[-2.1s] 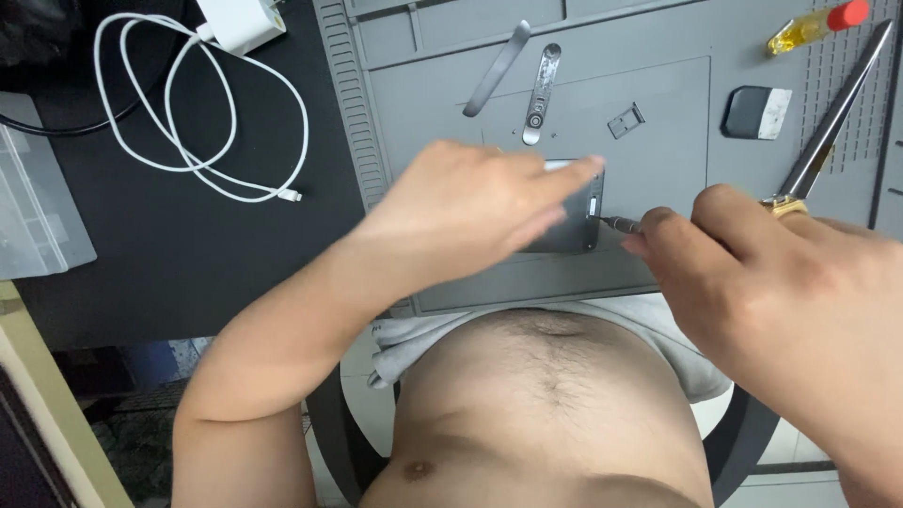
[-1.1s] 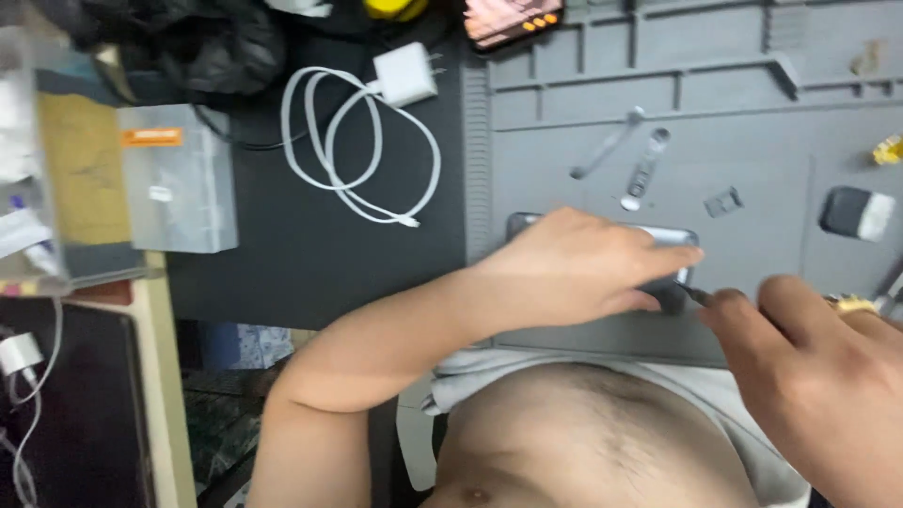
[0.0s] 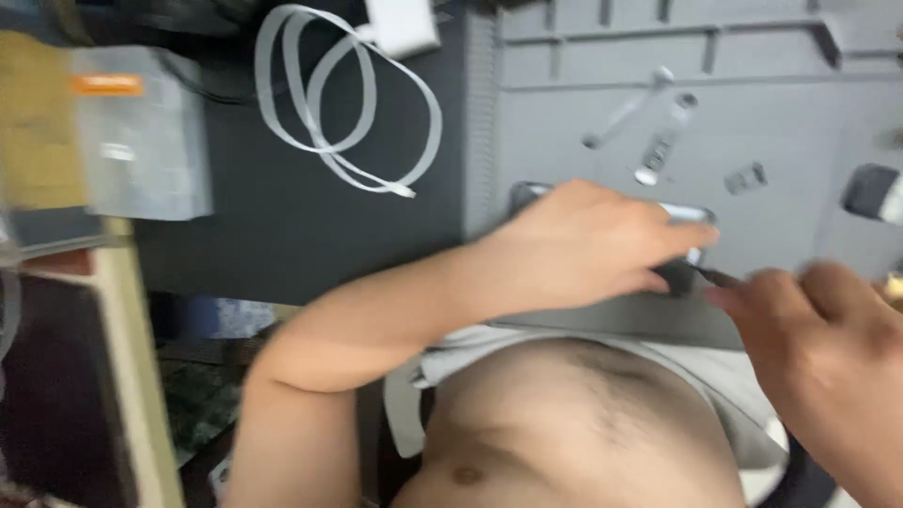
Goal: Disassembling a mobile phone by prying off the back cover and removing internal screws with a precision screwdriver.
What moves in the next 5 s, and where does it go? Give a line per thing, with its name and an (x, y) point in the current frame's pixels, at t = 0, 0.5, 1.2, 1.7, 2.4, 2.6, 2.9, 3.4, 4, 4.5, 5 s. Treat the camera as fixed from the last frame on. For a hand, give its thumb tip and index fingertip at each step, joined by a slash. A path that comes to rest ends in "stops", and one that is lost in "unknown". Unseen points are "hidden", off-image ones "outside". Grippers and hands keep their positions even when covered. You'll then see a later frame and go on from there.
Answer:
gray Nexus smartphone: (615, 243) (607, 247) (619, 240) (610, 242) (641, 248) stops
precision screwdriver with purple cap: (731, 282) (729, 284) (740, 284) (748, 288) (797, 250) (807, 243) (797, 186) (825, 164) (802, 176) stops
left hand: (661, 289)/(692, 245) (672, 290)/(681, 254) (674, 283)/(674, 264) (674, 281)/(665, 258) (654, 189)/(644, 193) (638, 181)/(640, 192) (669, 183)/(648, 185) (733, 182)/(686, 185) (746, 187)/(695, 191) (752, 195)/(696, 198) (753, 198)/(692, 201)
right hand: (728, 294)/(779, 325) (728, 292)/(807, 327) (752, 294)/(762, 277) (756, 288)/(783, 307) unknown

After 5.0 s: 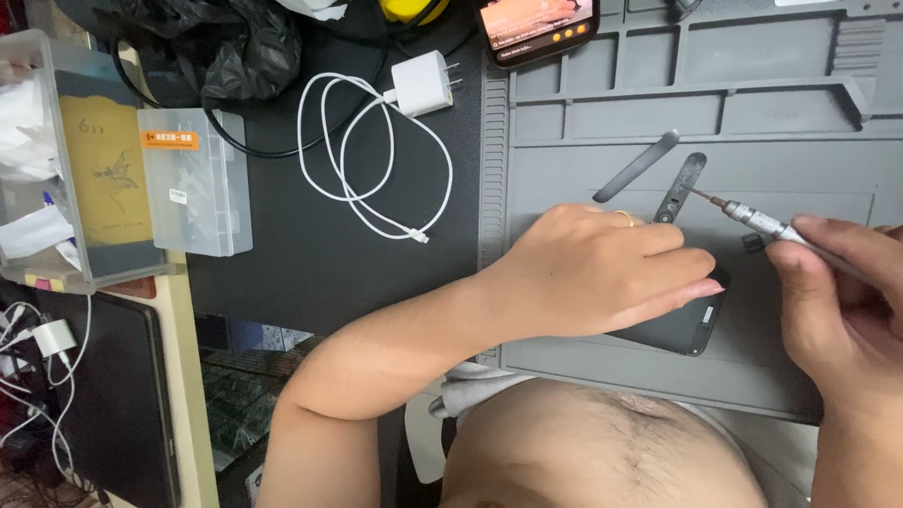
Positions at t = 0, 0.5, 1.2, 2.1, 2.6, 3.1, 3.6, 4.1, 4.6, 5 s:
precision screwdriver with purple cap: (793, 236) (790, 235) (794, 234) (790, 233) (806, 240) (845, 379) (871, 403) (792, 417) (772, 435) (742, 408)
left hand: (713, 280)/(656, 277) (712, 284)/(663, 278) (714, 289)/(667, 283) (710, 295)/(658, 288) (713, 268)/(728, 242) (727, 343)/(683, 322) (738, 297)/(681, 294) (689, 299)/(675, 282) (676, 333)/(695, 289) (664, 340)/(699, 290)
right hand: (779, 247)/(805, 226) (780, 245)/(807, 225) (781, 245)/(809, 224) (777, 242)/(805, 221) (791, 243)/(816, 228) (822, 379)/(840, 365) (842, 397)/(837, 383) (777, 412)/(782, 398) (731, 405)/(744, 395) (815, 433)/(721, 386)

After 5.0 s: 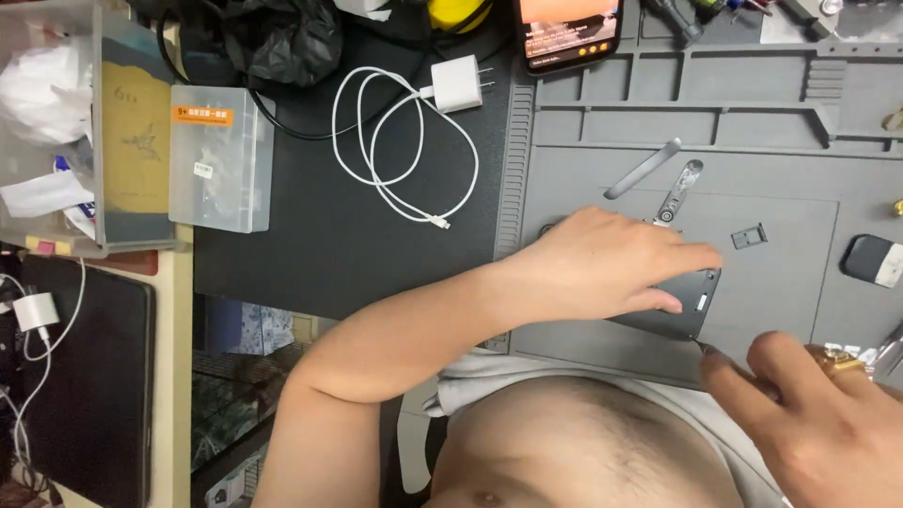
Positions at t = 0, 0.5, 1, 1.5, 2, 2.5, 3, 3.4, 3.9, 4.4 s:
precision screwdriver with purple cap: (742, 371) (727, 361) (741, 366) (735, 358) (779, 373) (849, 302) outside outside outside outside
left hand: (676, 309)/(707, 265) (659, 315)/(687, 270) (666, 313)/(685, 296) (672, 321)/(681, 308) (677, 316)/(684, 328) (710, 318)/(713, 350) (752, 331)/(751, 363) (773, 334)/(771, 354) (754, 318)/(764, 341) (706, 315)/(748, 350)
right hand: (806, 389)/(724, 352) (758, 343)/(754, 365) (725, 369)/(817, 426) (793, 386)/(782, 382) (792, 409)/(795, 377) (849, 336)/(847, 331) outside outside outside outside

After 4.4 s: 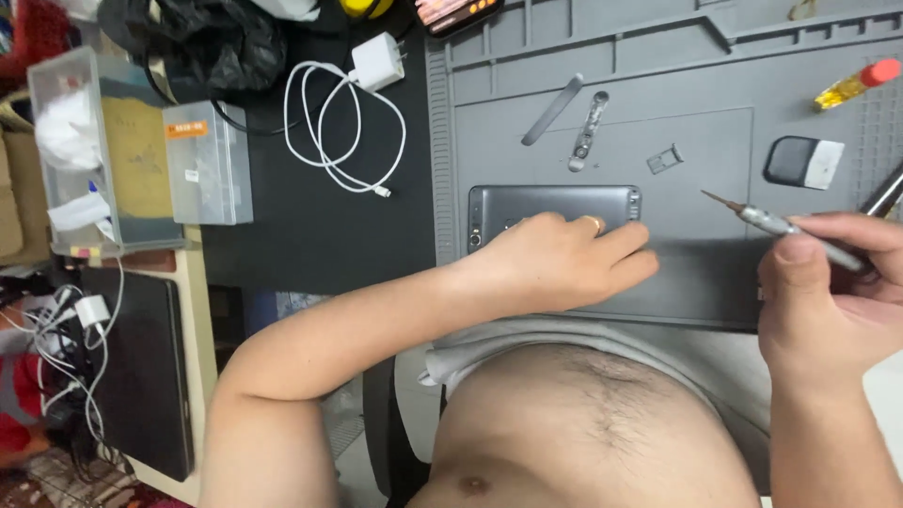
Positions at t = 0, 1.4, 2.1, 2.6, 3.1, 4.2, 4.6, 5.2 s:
gray Nexus smartphone: (555, 220) (540, 211) (533, 215) (521, 220) (525, 222) (529, 216) (555, 216) (564, 223)
precision screwdriver with purple cap: (787, 231) (664, 277) (630, 265) (624, 268) (646, 265) (808, 265) (818, 270) (769, 255)
left hand: (575, 237)/(610, 264) (601, 284)/(587, 238) (589, 288)/(576, 252) (565, 255)/(571, 261) (572, 251)/(584, 256) (589, 226)/(588, 260) (554, 144)/(545, 148) (606, 255)/(598, 163)
right hand: (800, 236)/(808, 231) (644, 270)/(666, 270) (624, 272)/(653, 270) (624, 275)/(662, 281) (638, 268)/(695, 292) (806, 268)/(814, 262) (824, 267)/(838, 268) (782, 246)/(786, 253)

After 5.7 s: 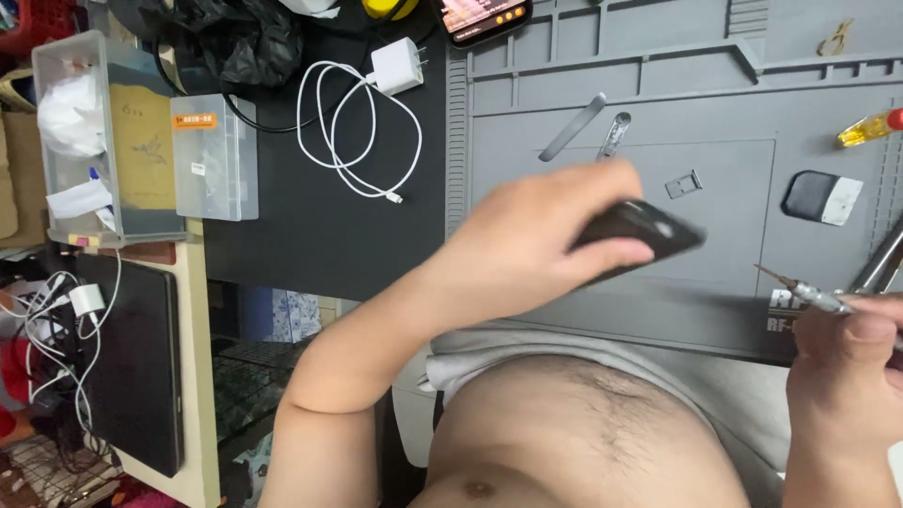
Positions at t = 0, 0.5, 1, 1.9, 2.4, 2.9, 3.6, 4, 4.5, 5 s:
gray Nexus smartphone: (614, 237) (577, 255) (564, 251) (575, 254) stops
precision screwdriver with purple cap: (840, 305) (846, 295) (707, 224) (616, 195) (714, 176) (749, 175) (698, 201) (749, 266) (727, 299) (717, 320)
left hand: (638, 251)/(623, 227) (519, 240)/(512, 190) (456, 247)/(465, 186) (514, 86)/(527, 77) (601, 171)/(606, 126) (627, 178)/(632, 175) (615, 181)/(619, 165) (561, 104)/(558, 91) (529, 63)/(486, 110) (548, 76)/(489, 124)
right hand: (873, 328)/(839, 309) (853, 301)/(863, 290) (691, 219)/(689, 216) (594, 185)/(605, 181) (697, 171)/(719, 167) (745, 169)/(750, 168) (686, 194)/(699, 190) (723, 262)/(748, 257) (698, 288)/(706, 291) (693, 310)/(711, 306)

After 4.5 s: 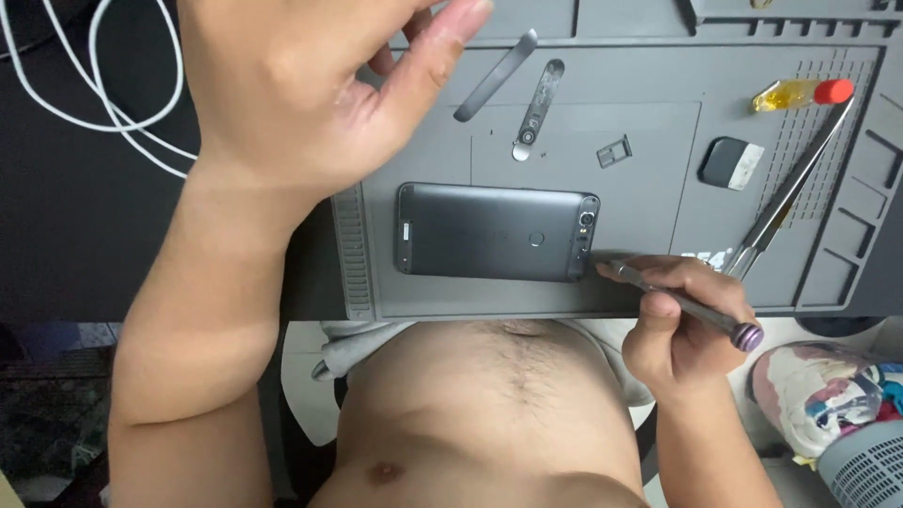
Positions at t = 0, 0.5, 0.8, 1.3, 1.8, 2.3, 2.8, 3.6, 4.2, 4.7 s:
gray Nexus smartphone: (495, 231) (495, 231) (495, 231) (495, 231) (490, 241) (482, 245) (476, 250) (458, 252) stops
precision screwdriver with purple cap: (677, 299) (664, 320) (652, 324) (610, 326) (602, 309) (604, 295) (608, 288) (715, 269) (686, 274) (659, 231)
left hand: outside/(387, 63) (481, 7)/(389, 85) (490, 29)/(443, 71) (547, 200)/(523, 189) (514, 262)/(479, 236) (508, 269)/(479, 237) (515, 271)/(477, 238) (485, 90)/(410, 115) (491, 83)/(410, 110) (515, 148)/(470, 135)
right hand: (656, 295)/(645, 281) (644, 314)/(652, 299) (635, 320)/(645, 303) (621, 322)/(617, 321) (607, 302)/(658, 351) (640, 318)/(611, 297) (607, 288)/(660, 321) (750, 272)/(712, 261) (658, 263)/(648, 245) (636, 207)/(652, 205)

